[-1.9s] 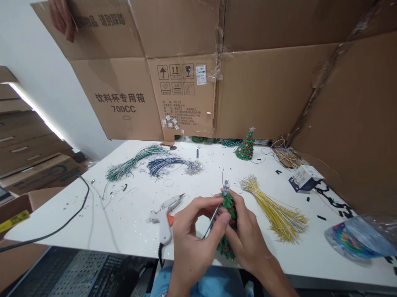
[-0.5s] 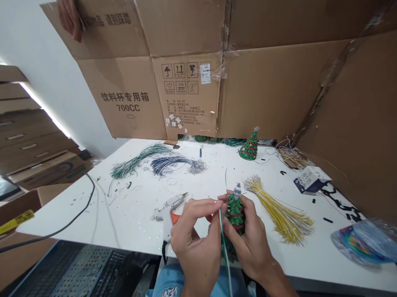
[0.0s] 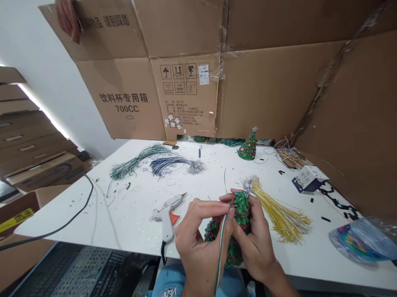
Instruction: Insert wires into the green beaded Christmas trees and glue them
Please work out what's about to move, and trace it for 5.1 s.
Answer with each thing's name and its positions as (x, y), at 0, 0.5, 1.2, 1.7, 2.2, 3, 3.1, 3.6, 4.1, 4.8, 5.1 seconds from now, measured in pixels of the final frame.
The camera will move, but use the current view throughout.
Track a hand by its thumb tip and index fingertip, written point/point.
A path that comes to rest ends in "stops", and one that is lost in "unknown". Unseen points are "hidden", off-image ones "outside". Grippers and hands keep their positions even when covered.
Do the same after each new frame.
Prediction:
green and white wire: (221, 240) (229, 242) (228, 242) (234, 242) (228, 239) (242, 246) (243, 246) (224, 244) (211, 245) (216, 243) (201, 246)
left hand: (228, 210)/(230, 214) (232, 215)/(235, 219) (230, 213)/(234, 213) (234, 217)/(238, 213) (233, 219)/(235, 214) (229, 215)/(235, 223) (229, 214)/(234, 223) (230, 214)/(235, 218) (229, 217)/(231, 220) (235, 228)/(238, 216) (227, 216)/(229, 216)
right hand: (228, 214)/(230, 196) (225, 218)/(228, 197) (227, 217)/(229, 196) (228, 219)/(228, 197) (227, 220)/(228, 198) (223, 222)/(225, 199) (224, 222)/(225, 199) (223, 221)/(225, 198) (223, 222)/(226, 199) (227, 225)/(227, 199) (221, 225)/(224, 201)

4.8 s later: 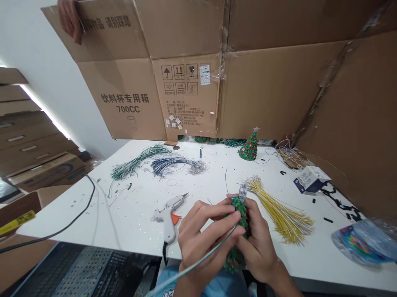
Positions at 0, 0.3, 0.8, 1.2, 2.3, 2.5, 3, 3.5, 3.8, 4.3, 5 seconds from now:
green and white wire: (220, 244) (204, 247) (216, 249) (227, 245) (220, 246) (195, 239) (223, 245) (220, 252) (216, 249) (223, 250) (228, 243)
left hand: (238, 229)/(241, 217) (230, 217)/(232, 217) (236, 219)/(236, 221) (237, 221)/(242, 217) (236, 222)/(241, 218) (226, 213)/(230, 212) (241, 228)/(234, 226) (237, 224)/(233, 232) (237, 221)/(234, 229) (237, 224)/(238, 228) (233, 227)/(236, 223)

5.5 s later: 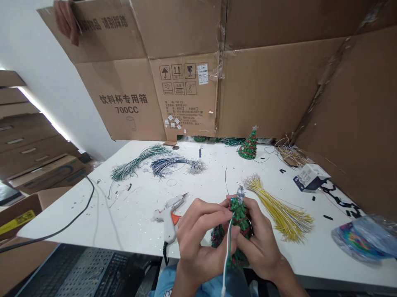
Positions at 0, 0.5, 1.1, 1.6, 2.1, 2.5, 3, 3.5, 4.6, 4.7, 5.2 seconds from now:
green beaded Christmas tree: (237, 227) (237, 226) (234, 227) (235, 227) (236, 227) (234, 228) (232, 232) (235, 234) stops
green and white wire: (228, 243) (217, 235) (226, 217) (224, 243) (222, 274) (223, 278) (223, 280) (226, 283) (253, 291) stops
left hand: (234, 224)/(234, 217) (230, 222)/(231, 215) (221, 219)/(225, 218) (223, 216)/(232, 216) (224, 217)/(232, 216) (220, 215)/(227, 217) (215, 216)/(222, 215) (213, 214)/(223, 213) (219, 217)/(224, 218) (219, 216)/(224, 217) (217, 215)/(222, 216)
right hand: (228, 224)/(229, 201) (226, 223)/(228, 202) (223, 222)/(225, 202) (223, 222)/(225, 202) (225, 220)/(227, 201) (225, 221)/(223, 202) (220, 222)/(218, 204) stops

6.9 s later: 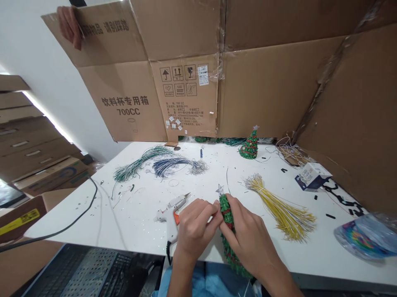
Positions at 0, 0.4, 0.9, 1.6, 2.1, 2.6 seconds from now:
green beaded Christmas tree: (230, 230) (233, 236) (232, 247) stops
right hand: (225, 216)/(221, 198) (223, 218)/(219, 205) (217, 226)/(219, 220) (215, 222)/(217, 216) stops

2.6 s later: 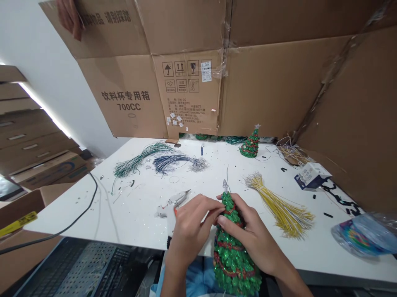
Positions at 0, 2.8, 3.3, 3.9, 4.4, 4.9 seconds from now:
green beaded Christmas tree: (233, 243) (122, 232) (149, 221) (154, 221) stops
green and white wire: hidden (124, 292) (133, 280) hidden hidden hidden
white hot glue gun: hidden (191, 214) (171, 222) (168, 221) (164, 221) (156, 222)
left hand: (218, 209)/(225, 211) (98, 213)/(129, 207) (137, 199)/(146, 213) (144, 199)/(152, 212) stops
right hand: (217, 215)/(218, 211) (190, 223)/(191, 208) (177, 228)/(167, 228) (177, 224)/(167, 229) (176, 222)/(165, 237) (176, 222)/(165, 238)

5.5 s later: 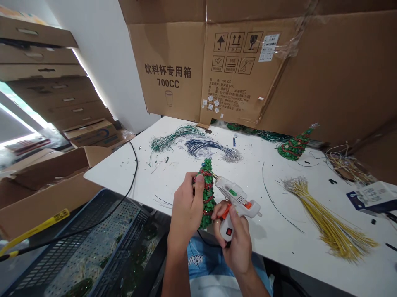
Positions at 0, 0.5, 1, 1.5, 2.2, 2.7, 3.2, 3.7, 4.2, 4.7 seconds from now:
green beaded Christmas tree: (208, 198) (208, 198) (207, 198) (199, 199) (187, 200) (192, 203) (215, 210) (221, 209) (221, 209) (222, 212)
green and white wire: hidden hidden hidden hidden (200, 252) (203, 256) (219, 272) (219, 270) (222, 272) (226, 275)
white hot glue gun: (235, 200) (235, 201) (234, 203) (245, 196) (226, 199) (236, 192) stops
right hand: (233, 204)/(217, 217) (232, 205)/(218, 218) (230, 206)/(216, 213) (237, 198)/(233, 200) (223, 206)/(228, 203) (236, 203)/(231, 201) (241, 231)/(219, 198) (241, 228)/(222, 201) (237, 237)/(224, 206) (241, 240)/(224, 206)

